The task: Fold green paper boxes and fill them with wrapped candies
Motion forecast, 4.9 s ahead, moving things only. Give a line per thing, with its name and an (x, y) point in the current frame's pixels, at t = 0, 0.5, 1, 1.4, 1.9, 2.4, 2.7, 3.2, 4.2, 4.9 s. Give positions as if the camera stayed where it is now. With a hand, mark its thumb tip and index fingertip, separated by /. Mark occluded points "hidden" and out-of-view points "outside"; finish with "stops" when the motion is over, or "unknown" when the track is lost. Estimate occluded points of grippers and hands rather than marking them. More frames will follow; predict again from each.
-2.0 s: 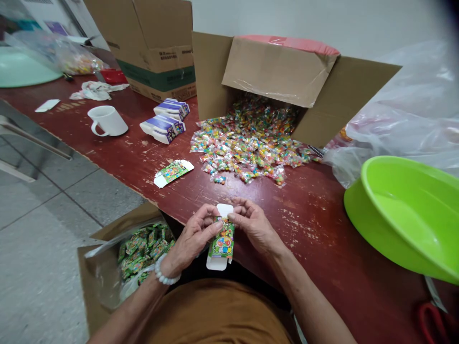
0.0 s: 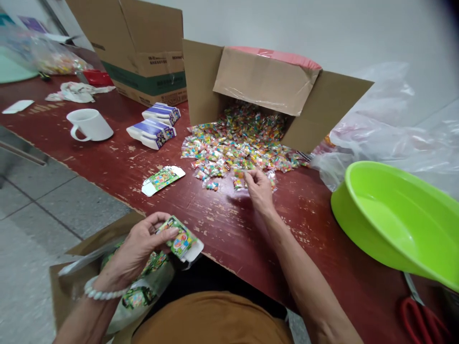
green paper candy box: (179, 239) (201, 237) (211, 243) (209, 243) (210, 250) (207, 252) (208, 255) (211, 255) (197, 255) hidden
wrapped candy packet: (240, 176) (229, 217) hidden hidden hidden hidden hidden hidden hidden hidden
left hand: (183, 232)/(175, 223) (205, 241)/(196, 226) (221, 249)/(222, 234) (209, 230)/(221, 229) (212, 225)/(225, 231) (213, 220)/(226, 232) (215, 227)/(225, 236) (208, 219)/(228, 224) (195, 223)/(213, 226) (163, 189)/(155, 178)
right hand: (245, 174)/(242, 178) (239, 212)/(237, 215) (221, 222)/(216, 222) (222, 219)/(220, 209) (219, 228)/(220, 229) (216, 233)/(214, 231) (215, 236)/(218, 228) (216, 235)/(217, 236) (196, 268)/(191, 230) (204, 241)/(196, 229)

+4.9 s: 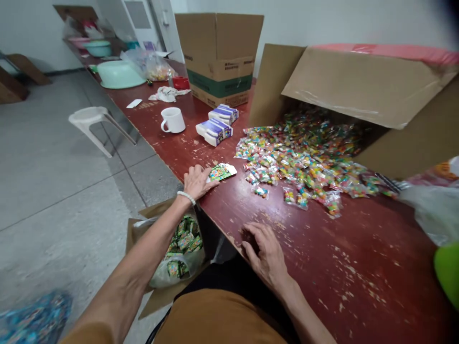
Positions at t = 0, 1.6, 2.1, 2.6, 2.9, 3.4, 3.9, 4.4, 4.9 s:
green paper candy box: (219, 173) (261, 253) (271, 240) (269, 258) (265, 261) (264, 256) (260, 253) (252, 241) (250, 229)
wrapped candy packet: (289, 196) (289, 196) (289, 196) (289, 196) (289, 196) (289, 196) (289, 196) (283, 209) (273, 228)
left hand: (218, 180)/(212, 169) (275, 275)/(275, 275) (275, 246)/(258, 214) (272, 240)/(274, 240) (273, 240)/(264, 222) (269, 228)/(280, 245) (270, 229)/(272, 226) (263, 240)/(253, 220) (250, 226)/(236, 216)
right hand: (248, 242)/(243, 228) (265, 258)/(269, 219) (280, 231)/(286, 216) (282, 237)/(282, 240) (278, 240)/(277, 240) (273, 237)/(270, 236) (274, 241)/(267, 245) (291, 197)/(284, 191) (284, 228)/(285, 223)

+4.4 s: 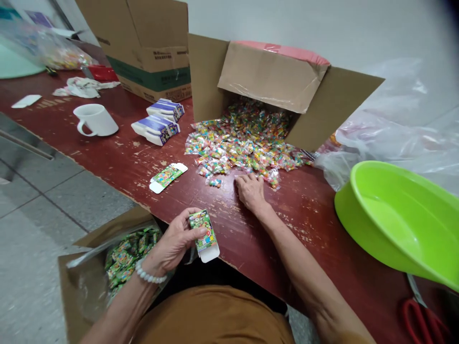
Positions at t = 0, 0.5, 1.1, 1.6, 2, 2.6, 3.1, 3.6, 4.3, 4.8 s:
green paper candy box: (204, 234) (202, 224) (216, 240) (213, 242) (218, 249) (213, 246) (208, 248) (181, 256) hidden hidden
green paper candy box: (168, 176) (168, 176) (168, 176) (168, 176) (168, 176) (168, 176) (168, 176) (168, 176) (168, 177) (207, 219)
wrapped candy packet: (233, 198) (224, 215) hidden hidden hidden hidden hidden hidden hidden hidden
left hand: (212, 229)/(205, 214) (200, 221)/(188, 215) (227, 241)/(227, 229) (216, 222)/(222, 224) (218, 222)/(231, 229) (211, 216)/(229, 217) (209, 215)/(225, 218) (182, 233)/(190, 228) (172, 183)/(161, 174) (204, 232)/(197, 209)
right hand: (241, 183)/(235, 180) (229, 213)/(233, 208) (228, 223)/(224, 224) unknown

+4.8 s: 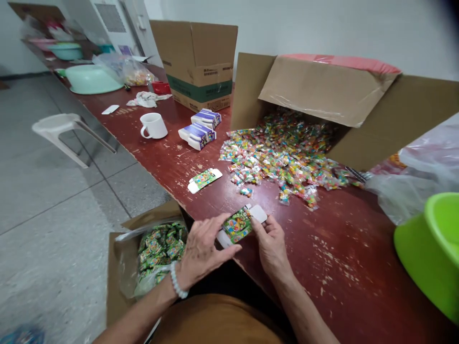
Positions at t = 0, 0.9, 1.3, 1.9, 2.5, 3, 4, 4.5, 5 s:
green paper candy box: (240, 226) (242, 242) (244, 255) (243, 247) (252, 246) (252, 263) (246, 255) (239, 271) (204, 282)
left hand: (235, 238)/(229, 214) (250, 260)/(263, 251) (255, 274)/(254, 280) (262, 265)/(257, 266) (252, 246)/(242, 219) (256, 245)/(251, 242) (250, 229)/(259, 229) (245, 246)/(246, 240) (203, 286)/(208, 278)
right hand: (251, 216)/(251, 211) (245, 242)/(257, 213) (249, 251)/(252, 250) (251, 243)/(256, 235) (261, 236)/(266, 224) (260, 239)/(261, 233) (256, 232)/(256, 237) (253, 199)/(251, 198) (245, 200)/(251, 203)

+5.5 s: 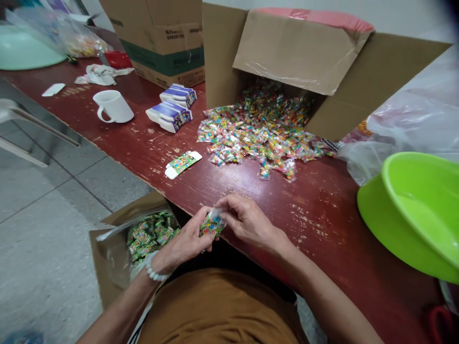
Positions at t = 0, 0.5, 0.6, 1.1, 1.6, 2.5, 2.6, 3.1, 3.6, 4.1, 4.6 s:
green paper candy box: (212, 226) (210, 228) (210, 228) (213, 230) (211, 230) (158, 225) hidden hidden hidden hidden hidden
green paper candy box: (183, 163) (183, 163) (183, 163) (183, 163) (183, 163) (183, 163) (183, 163) (183, 164) (192, 174) (214, 240) (217, 222)
left hand: (217, 236)/(220, 223) (211, 205)/(222, 215) (211, 206)/(221, 215) (215, 205)/(226, 207) (204, 199)/(227, 202) (163, 221)/(166, 211) (149, 218)/(146, 208) (186, 172)/(176, 164) (194, 189)/(182, 174) (210, 244)/(234, 240) (228, 235)/(231, 240)
right hand: (224, 213)/(217, 212) (218, 215)/(220, 203) (218, 215)/(219, 203) (218, 213)/(217, 213) (215, 212)/(217, 217) (198, 243)/(205, 203) (203, 230)/(209, 203) (209, 221)/(205, 220) (219, 206)/(222, 195) (219, 217)/(217, 200) (220, 223)/(227, 191)

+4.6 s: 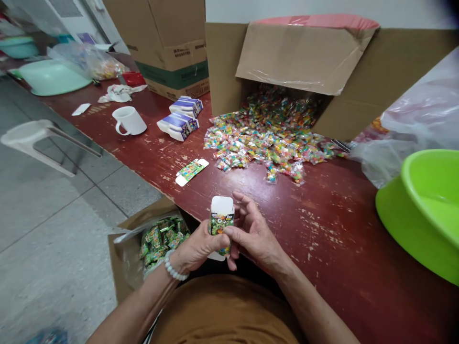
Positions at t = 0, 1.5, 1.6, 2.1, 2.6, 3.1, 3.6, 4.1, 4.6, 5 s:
green paper candy box: (221, 227) (227, 230) (228, 231) (229, 228) (227, 229) (227, 244) (220, 212) (235, 234) (226, 227) (228, 231)
wrapped candy packet: (271, 177) (271, 177) (271, 177) (271, 177) (271, 177) (270, 169) (243, 208) hidden hidden hidden
left hand: (232, 240)/(236, 246) (227, 205)/(239, 205) (228, 205)/(241, 205) (234, 204)/(247, 205) (231, 203)/(240, 198) (232, 234)/(229, 223) (218, 211)/(209, 207) (245, 240)/(248, 220) (229, 205)/(240, 211) (229, 204)/(240, 210)
right hand: (225, 228)/(231, 196) (232, 211)/(235, 215) (229, 210)/(233, 211) (237, 207)/(238, 211) (234, 213)/(231, 215) (269, 177)/(264, 170) (249, 203)/(252, 201) (243, 213)/(239, 214) (243, 208)/(243, 204) (235, 212)/(234, 217)

